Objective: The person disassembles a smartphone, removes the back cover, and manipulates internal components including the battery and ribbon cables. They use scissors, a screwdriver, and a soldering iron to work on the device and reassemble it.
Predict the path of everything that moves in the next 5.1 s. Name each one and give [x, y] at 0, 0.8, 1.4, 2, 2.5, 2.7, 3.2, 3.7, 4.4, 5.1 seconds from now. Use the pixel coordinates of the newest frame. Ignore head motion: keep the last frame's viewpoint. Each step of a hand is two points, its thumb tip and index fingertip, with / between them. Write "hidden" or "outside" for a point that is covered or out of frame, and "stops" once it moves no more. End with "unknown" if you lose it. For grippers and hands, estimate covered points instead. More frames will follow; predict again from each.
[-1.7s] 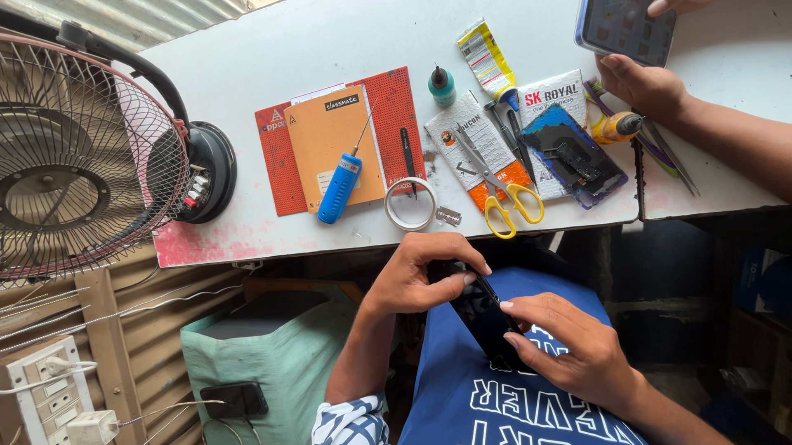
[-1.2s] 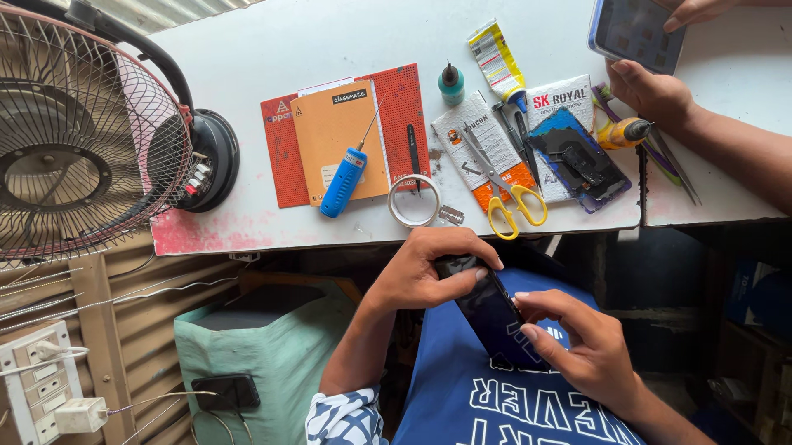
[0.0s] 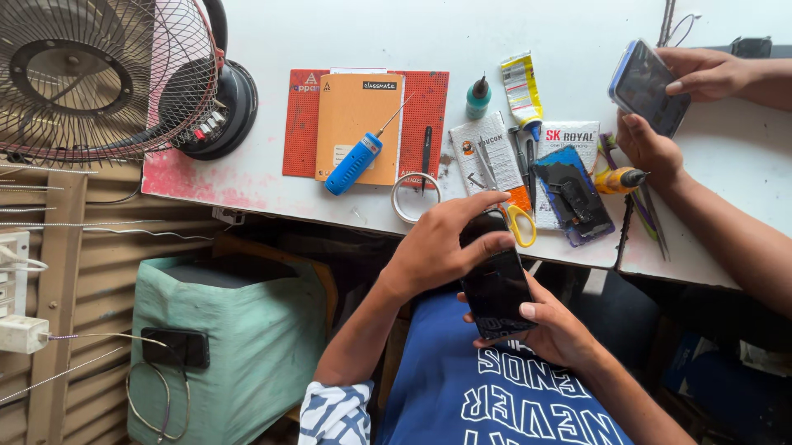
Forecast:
black smartphone with open back: [496, 277] [525, 291] [470, 279] [433, 256] [452, 254] [465, 252] [473, 252] [477, 271] stops
left hand: [507, 237]/[504, 196] [443, 272]/[495, 234] [398, 227]/[488, 259] [375, 192]/[451, 227] [403, 185]/[472, 218] [414, 185]/[485, 203] [459, 227]/[469, 188] [458, 228]/[482, 210] [456, 227]/[487, 211] [451, 222]/[486, 212]
right hand: [530, 302]/[488, 266] [568, 284]/[509, 292] [510, 267]/[458, 271] [478, 252]/[425, 255] [498, 254]/[444, 254] [510, 252]/[454, 252] [510, 252]/[464, 245] [511, 256]/[451, 261] [514, 257]/[454, 260] [522, 247]/[454, 254]

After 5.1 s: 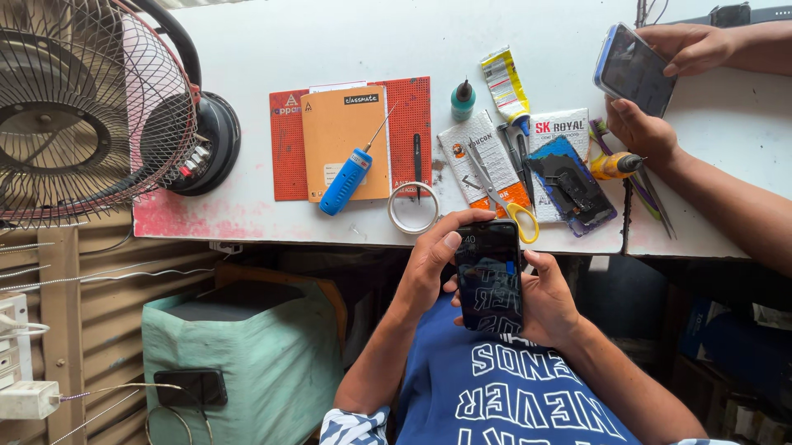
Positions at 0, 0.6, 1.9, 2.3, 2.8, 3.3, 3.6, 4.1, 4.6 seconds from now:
black smartphone with open back: [489, 277] [495, 285] [422, 302] [427, 288] [447, 272] [446, 279] [445, 279] [448, 259] [450, 197]
left hand: [454, 236]/[487, 218] [465, 245]/[498, 227] [366, 223]/[379, 259] [351, 218]/[398, 217] [420, 297]/[423, 207] [403, 271]/[419, 215] [385, 249]/[420, 215] [375, 227]/[409, 200] [361, 190]/[336, 174]
right hand: [527, 248]/[460, 262] [528, 254]/[465, 263] [449, 321]/[439, 256] [463, 312]/[444, 264] [483, 301]/[469, 247] [480, 308]/[469, 253] [476, 310]/[467, 253] [475, 291]/[471, 237] [460, 229]/[466, 182]

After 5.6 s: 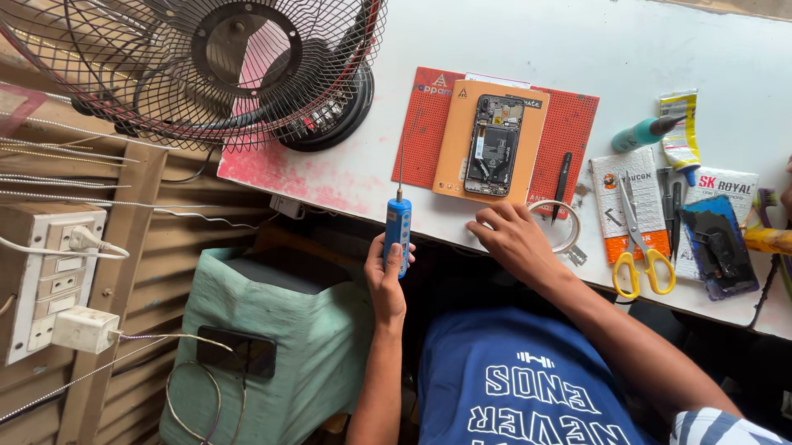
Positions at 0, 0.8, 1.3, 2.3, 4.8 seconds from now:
blue soldering iron tool: [397, 235] [530, 293] outside outside hidden
left hand: [396, 245]/[403, 238] [518, 310]/[522, 291] outside/[692, 442] outside outside/[758, 438]
right hand: [486, 240]/[471, 223] [581, 350]/[579, 340] outside outside unknown

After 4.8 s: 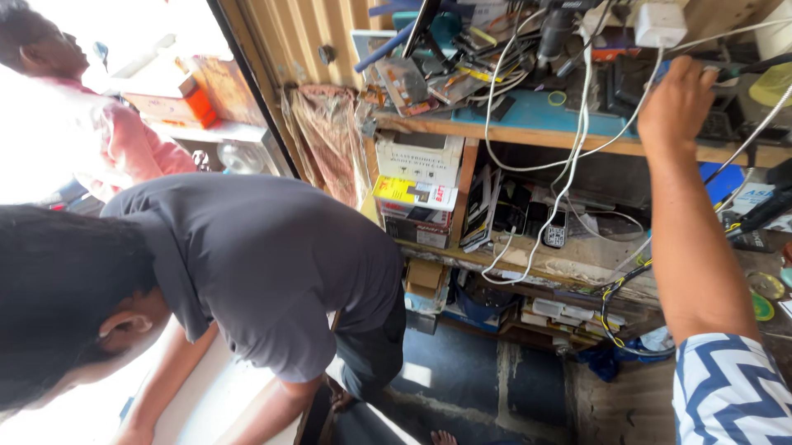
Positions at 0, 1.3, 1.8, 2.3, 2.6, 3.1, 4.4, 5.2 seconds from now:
left hand: [420, 429]/[416, 418] outside outside outside outside outside outside outside
right hand: [656, 73]/[675, 54] outside outside outside outside outside outside outside

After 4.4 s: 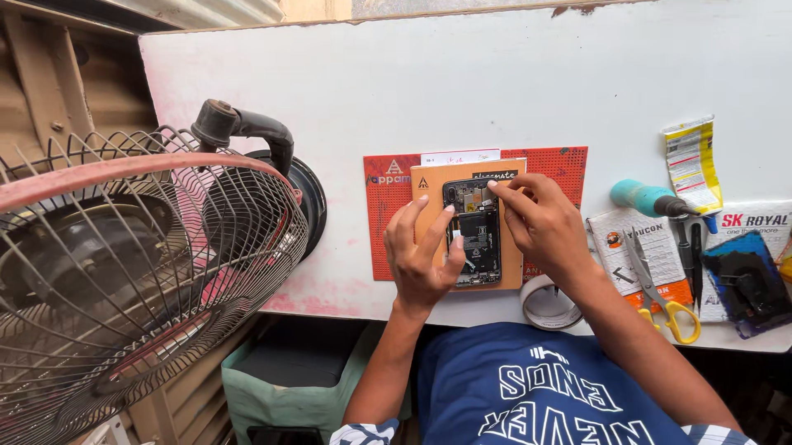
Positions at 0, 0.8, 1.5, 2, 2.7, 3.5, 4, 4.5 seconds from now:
blue phone back cover: [751, 284] [751, 284] [751, 284] [751, 284] [751, 284] [751, 284] [732, 280] [754, 307]
small black phone speaker module: hidden hidden hidden [756, 309] [698, 322] [604, 306] [575, 294] [576, 289]
left hand: [457, 237]/[450, 209] [459, 235]/[453, 211] [457, 248]/[455, 231] [461, 268]/[463, 256] [621, 330]/[636, 310] [588, 313]/[593, 291] [557, 301]/[561, 278] [558, 298]/[562, 277]
right hand: [507, 206]/[493, 184] [505, 207]/[492, 185] [711, 307]/[717, 292] [749, 313]/[772, 307] [714, 349]/[732, 346] [709, 331]/[743, 322] [708, 321]/[790, 302] [724, 344]/outside

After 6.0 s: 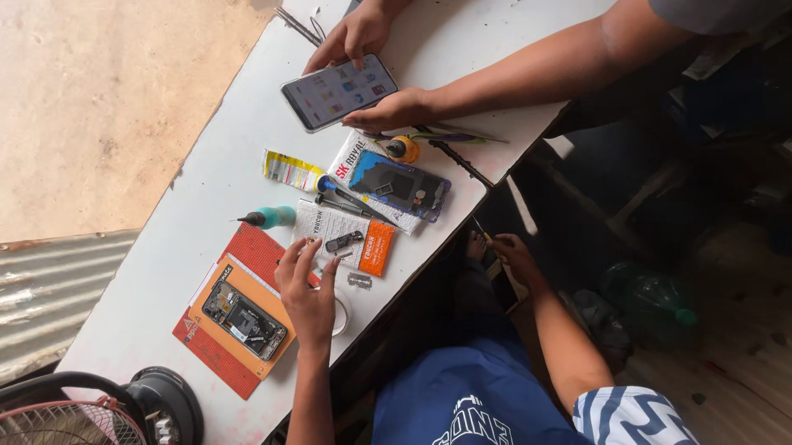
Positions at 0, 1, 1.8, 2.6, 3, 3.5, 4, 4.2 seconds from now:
metal razor blade: [359, 281] [359, 279] [439, 292] hidden hidden hidden hidden hidden
left hand: [333, 259]/[317, 242] [353, 291]/[348, 284] [429, 304]/[425, 296] [407, 369]/[418, 355] [433, 341]/[441, 340] [441, 339]/[455, 354] [446, 371]/[449, 367] [431, 387]/[440, 383]
right hand: [476, 231]/[485, 222] [427, 169]/[424, 165] [454, 292]/[456, 286] [479, 237]/[477, 232] [644, 338]/[652, 337] outside outside [446, 310]/[436, 302]

